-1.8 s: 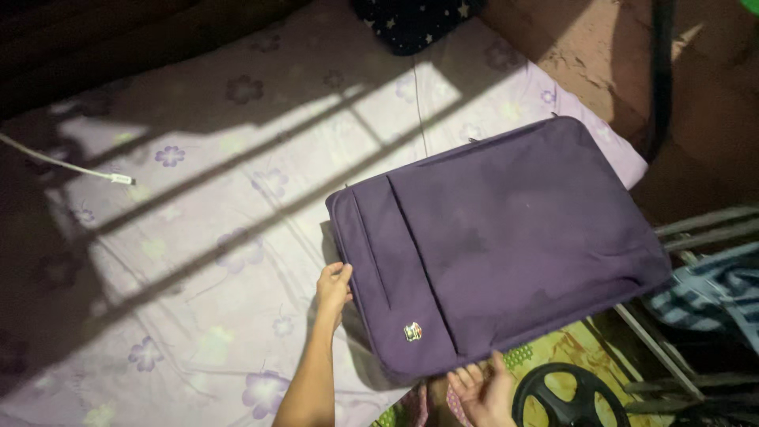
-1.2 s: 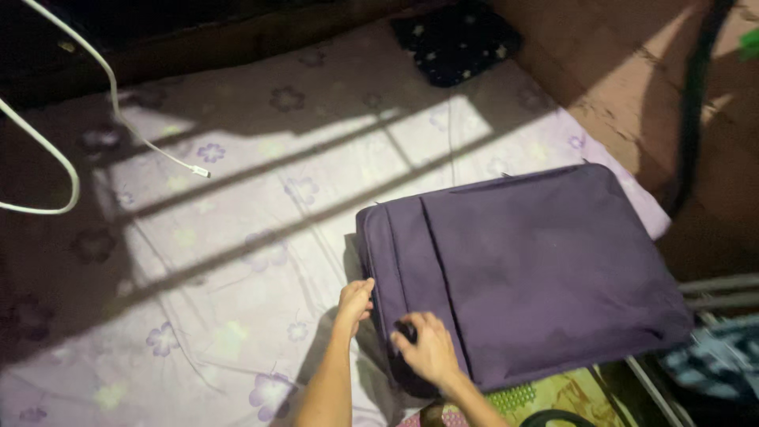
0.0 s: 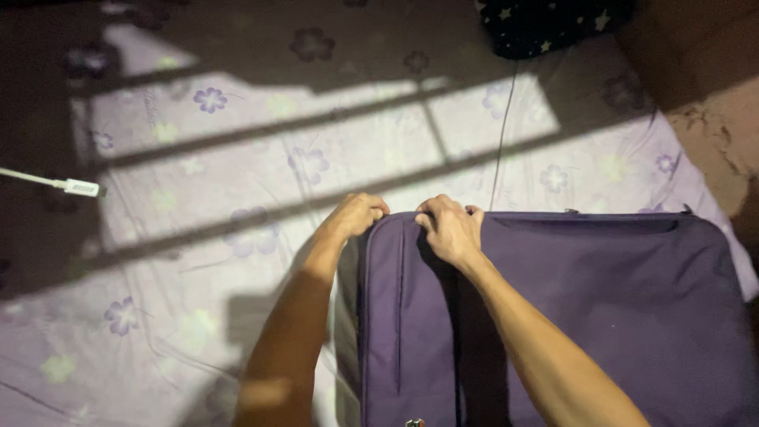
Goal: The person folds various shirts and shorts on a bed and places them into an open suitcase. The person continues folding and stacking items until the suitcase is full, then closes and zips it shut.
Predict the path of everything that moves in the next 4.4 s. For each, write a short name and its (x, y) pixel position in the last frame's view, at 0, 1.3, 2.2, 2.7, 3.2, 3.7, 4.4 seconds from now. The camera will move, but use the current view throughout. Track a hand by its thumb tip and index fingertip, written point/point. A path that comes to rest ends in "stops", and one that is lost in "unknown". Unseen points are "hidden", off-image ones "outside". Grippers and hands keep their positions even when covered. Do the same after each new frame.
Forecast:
purple suitcase: (555, 338) (555, 352) (538, 327) (546, 313) (546, 311) (563, 303) (558, 302)
left hand: (381, 215)/(386, 214) (349, 317)/(356, 306) outside/(364, 424) outside/(372, 425) outside (392, 391)/(371, 399) (386, 378)/(365, 391)
right hand: (418, 219)/(422, 214) (368, 358)/(392, 297) outside outside (382, 421)/outside (378, 420)/outside outside

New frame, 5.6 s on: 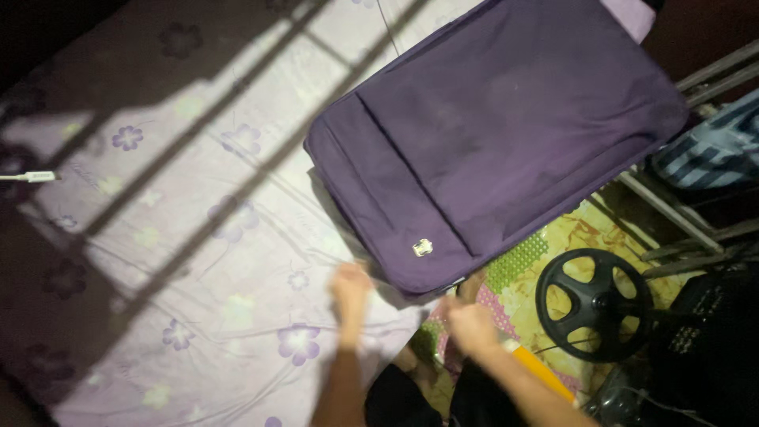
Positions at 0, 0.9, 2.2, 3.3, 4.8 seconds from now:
purple suitcase: (498, 133) (468, 161) (492, 130) (483, 147) (473, 136)
left hand: (369, 265)/(368, 280) (448, 209)/(432, 221) (547, 24)/(510, 4) (504, 23)/(497, 20) (659, 104)/(656, 97)
right hand: (451, 312)/(455, 307) (508, 208)/(517, 201) (546, 11)/(506, 5) (532, 6)/(530, 6) (665, 194)/(658, 184)

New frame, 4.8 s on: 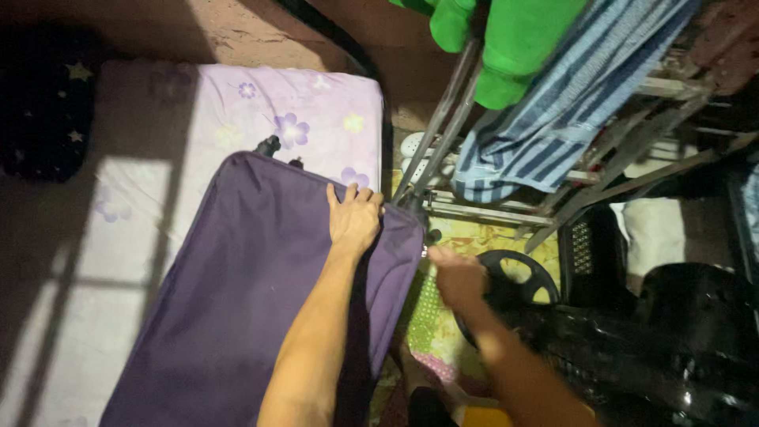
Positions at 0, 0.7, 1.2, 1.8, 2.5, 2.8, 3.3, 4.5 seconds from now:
purple suitcase: (267, 314) (280, 337) (288, 367) (306, 390) (317, 408) stops
left hand: (382, 209)/(379, 200) (358, 400)/(338, 358) outside outside outside outside outside outside
right hand: (444, 262)/(435, 256) (396, 422)/(392, 412) outside outside (338, 421)/(331, 372) (360, 410)/(351, 358) outside/(349, 373) outside/(337, 374)

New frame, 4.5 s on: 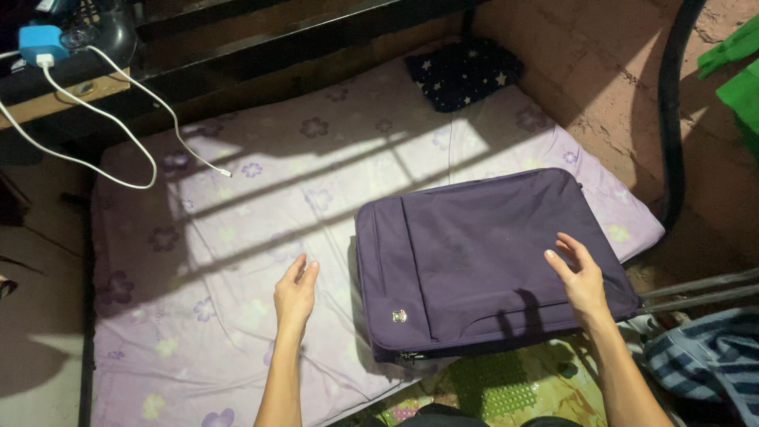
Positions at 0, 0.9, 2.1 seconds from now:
right hand: (548, 255)/(560, 236) (548, 254)/(559, 235) (573, 240)/(611, 197)

